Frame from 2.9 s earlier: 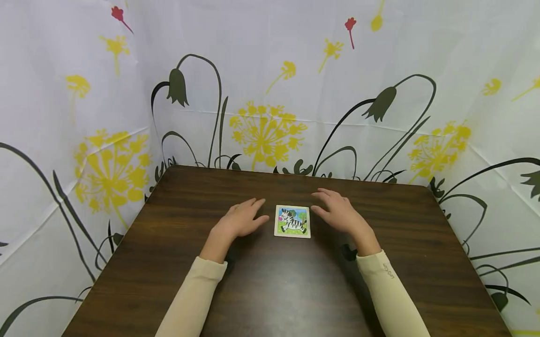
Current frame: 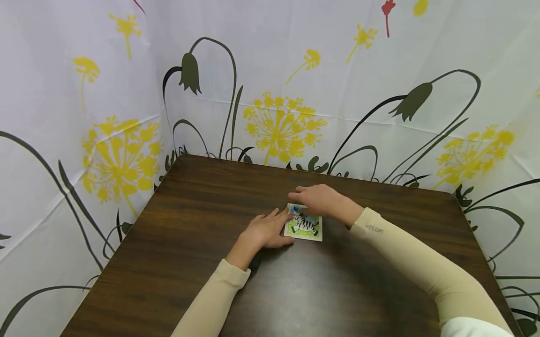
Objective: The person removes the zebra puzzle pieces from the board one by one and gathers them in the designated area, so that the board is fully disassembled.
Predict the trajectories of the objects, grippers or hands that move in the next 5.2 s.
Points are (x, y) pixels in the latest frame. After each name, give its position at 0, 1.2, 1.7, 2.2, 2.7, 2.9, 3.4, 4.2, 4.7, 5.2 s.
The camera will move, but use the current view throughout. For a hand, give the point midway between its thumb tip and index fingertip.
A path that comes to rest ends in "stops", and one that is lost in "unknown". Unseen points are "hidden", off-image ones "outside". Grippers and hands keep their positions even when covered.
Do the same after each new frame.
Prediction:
blue corner puzzle piece with zebra ears: (294, 211) (306, 200) (331, 207) stops
left hand: (284, 226) (283, 225) (283, 221) (282, 215) unknown
right hand: (285, 207) (294, 203) (320, 209) (320, 210) (320, 210) (320, 206) (289, 214) stops

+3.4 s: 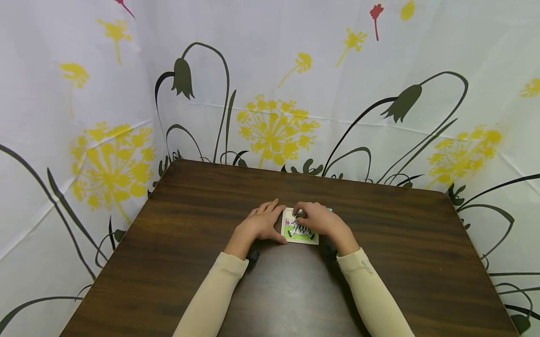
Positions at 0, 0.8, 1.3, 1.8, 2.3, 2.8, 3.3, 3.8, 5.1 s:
blue edge puzzle piece with tree: (300, 214) (298, 213) (299, 213) (299, 214) (300, 214) (299, 212) (307, 207) (336, 207) (340, 213)
right hand: (285, 216) (284, 216) (284, 213) (284, 217) (284, 217) (285, 214) (291, 205) (320, 206) (330, 213)

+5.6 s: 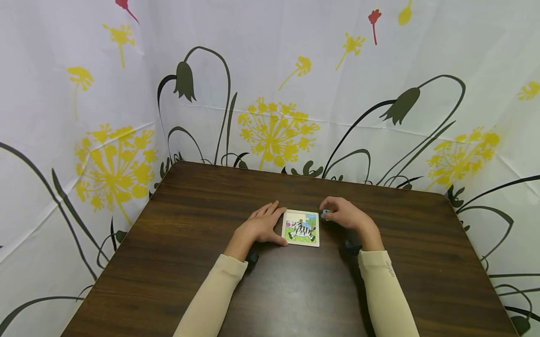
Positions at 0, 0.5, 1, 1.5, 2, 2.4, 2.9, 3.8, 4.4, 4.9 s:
blue and green corner puzzle piece: (311, 219) (311, 219) (312, 217) (319, 209) (344, 199) (357, 214) stops
right hand: (311, 213) (298, 221) (297, 221) (302, 212) (331, 197) (342, 214) (339, 217) (305, 214) (283, 225) (283, 224)

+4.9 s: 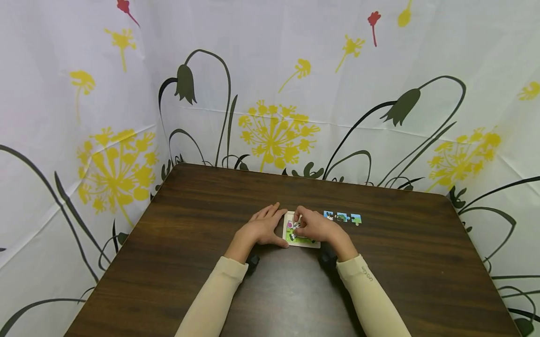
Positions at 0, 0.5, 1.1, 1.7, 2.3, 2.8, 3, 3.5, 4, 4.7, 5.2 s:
puzzle piece with pink zebra muzzle: (291, 225) (293, 224) (297, 219) (333, 226) stops
black and white striped puzzle piece: (302, 229) (302, 229) (302, 229) (302, 229) (302, 229) (302, 229) (302, 229) (302, 229) (301, 227) (311, 224) (340, 223)
right hand: (284, 226) (285, 224) (291, 218) (326, 224) (321, 223) (322, 221) (319, 216) (294, 222) (289, 225) (303, 217) (329, 213)

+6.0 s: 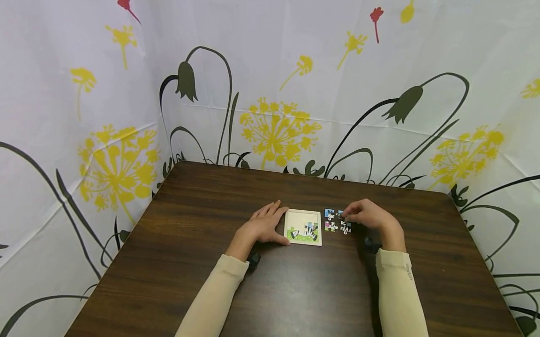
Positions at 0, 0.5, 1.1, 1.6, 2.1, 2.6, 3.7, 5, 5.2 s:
puzzle piece with zebra rump and tail: (313, 227) (313, 227) (313, 227) (313, 227) (312, 225) (311, 224) (358, 227) stops
right hand: (333, 217) (333, 223) (329, 220) (302, 223) (299, 226) (300, 225) (345, 228) (299, 229) (289, 231)

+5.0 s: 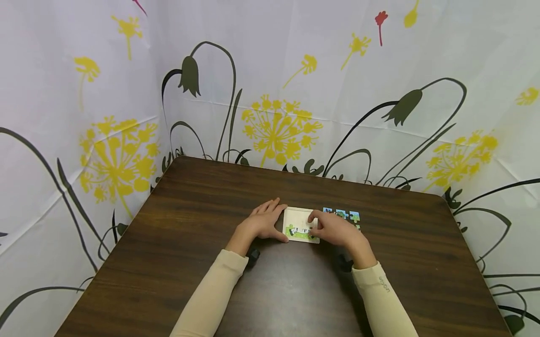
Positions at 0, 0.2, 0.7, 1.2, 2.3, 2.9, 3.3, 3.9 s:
green corner puzzle piece with front hoof: (291, 231) (291, 231) (291, 231) (291, 230) (328, 237) (329, 241) (329, 241) hidden
right hand: (298, 227) (288, 229) (282, 229) (281, 227) (319, 229) (319, 222) (298, 225) (294, 231)

